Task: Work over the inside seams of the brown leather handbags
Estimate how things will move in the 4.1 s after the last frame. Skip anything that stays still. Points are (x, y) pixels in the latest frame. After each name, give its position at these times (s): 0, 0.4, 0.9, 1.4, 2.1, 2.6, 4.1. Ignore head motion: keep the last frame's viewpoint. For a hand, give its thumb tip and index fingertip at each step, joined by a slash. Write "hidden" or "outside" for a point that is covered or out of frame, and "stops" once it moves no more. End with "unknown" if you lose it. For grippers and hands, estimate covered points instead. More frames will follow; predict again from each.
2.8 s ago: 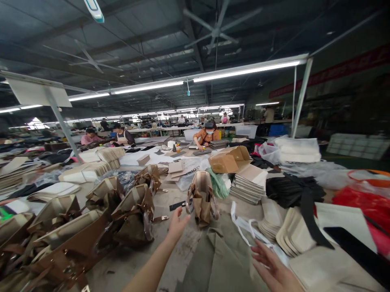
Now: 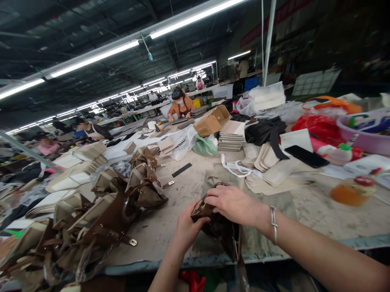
brown leather handbag: (221, 223) (222, 223) (222, 223) (225, 222) (230, 224) stops
left hand: (207, 218)/(202, 202) (206, 218)/(205, 204) (206, 219)/(204, 204) (209, 223)/(210, 207) (211, 221)/(210, 208) (209, 220)/(209, 219) (210, 221)/(213, 218)
right hand: (214, 210)/(208, 206) (222, 221)/(219, 219) (216, 214)/(211, 214) (221, 215)/(216, 212) (223, 213)/(214, 213) (223, 217)/(214, 218) (221, 210)/(222, 214)

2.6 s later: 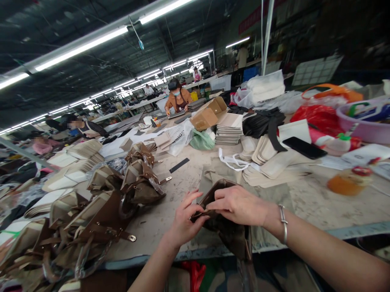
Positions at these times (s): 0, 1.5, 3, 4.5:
brown leather handbag: (225, 221) (227, 218) (224, 214) (224, 212)
left hand: (205, 215)/(204, 214) (206, 215)/(209, 213) (207, 201)/(208, 198) (206, 199)/(208, 201)
right hand: (219, 212)/(210, 213) (216, 205)/(218, 209) (214, 191)/(218, 192) (219, 184)/(222, 181)

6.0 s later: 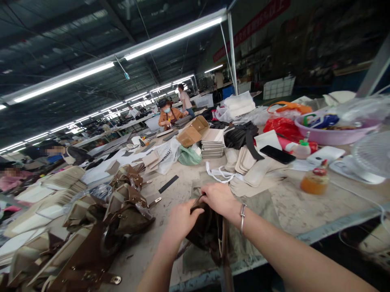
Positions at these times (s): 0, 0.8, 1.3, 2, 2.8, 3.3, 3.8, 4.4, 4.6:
brown leather handbag: (208, 230) (208, 229) (208, 229) (207, 230) (205, 225) (216, 223) (209, 220) (212, 226) (211, 225)
left hand: (199, 210)/(198, 206) (196, 204)/(196, 209) (200, 198)/(200, 202) (202, 194)/(201, 199) (202, 190)/(201, 195) (188, 208)/(186, 213) (184, 208)/(185, 214) (207, 200)/(210, 193) (211, 197)/(211, 195)
right hand: (203, 198)/(206, 197) (206, 194)/(210, 194) (206, 192)/(210, 193) (223, 199)/(221, 185) unknown

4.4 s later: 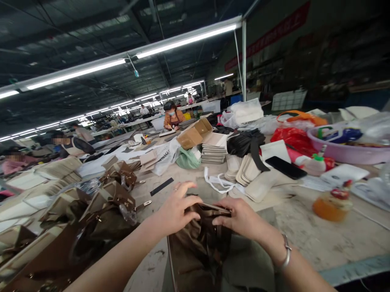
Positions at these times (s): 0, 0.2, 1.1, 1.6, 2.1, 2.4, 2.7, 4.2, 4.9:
brown leather handbag: (200, 247) (199, 246) (199, 237) (197, 239) (199, 236) (201, 235) (202, 235) (223, 236) (224, 235)
left hand: (198, 213)/(202, 204) (204, 209)/(204, 207) (203, 201)/(201, 206) (203, 201)/(203, 204) (196, 202)/(194, 205) (199, 199)/(195, 204) (198, 197)/(195, 202) (212, 202)/(210, 202) (210, 196)/(207, 201)
right hand: (215, 222)/(214, 214) (217, 221)/(221, 220) (217, 206)/(216, 211) (210, 210)/(210, 203) (213, 204)/(219, 212) (215, 203)/(220, 212) (211, 207)/(215, 205) (233, 204)/(243, 214) (233, 203)/(243, 214)

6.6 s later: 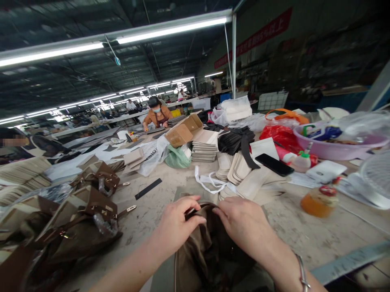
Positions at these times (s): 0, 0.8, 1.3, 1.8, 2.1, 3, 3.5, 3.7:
brown leather handbag: (212, 249) (213, 262) (216, 258) (217, 250) (218, 248) (206, 256) (208, 254) (208, 252)
left hand: (202, 218)/(201, 213) (183, 229)/(201, 210) (203, 217)/(205, 211) (200, 207)/(200, 210) (202, 205)/(201, 210) (186, 220)/(186, 225) (194, 213)/(196, 212) (195, 211)/(201, 211)
right hand: (218, 209)/(223, 217) (226, 214)/(234, 223) (223, 211)/(228, 219) (222, 209)/(229, 216) (217, 216)/(220, 208) (217, 208)/(220, 216) (217, 206)/(219, 213) (216, 206)/(218, 213)

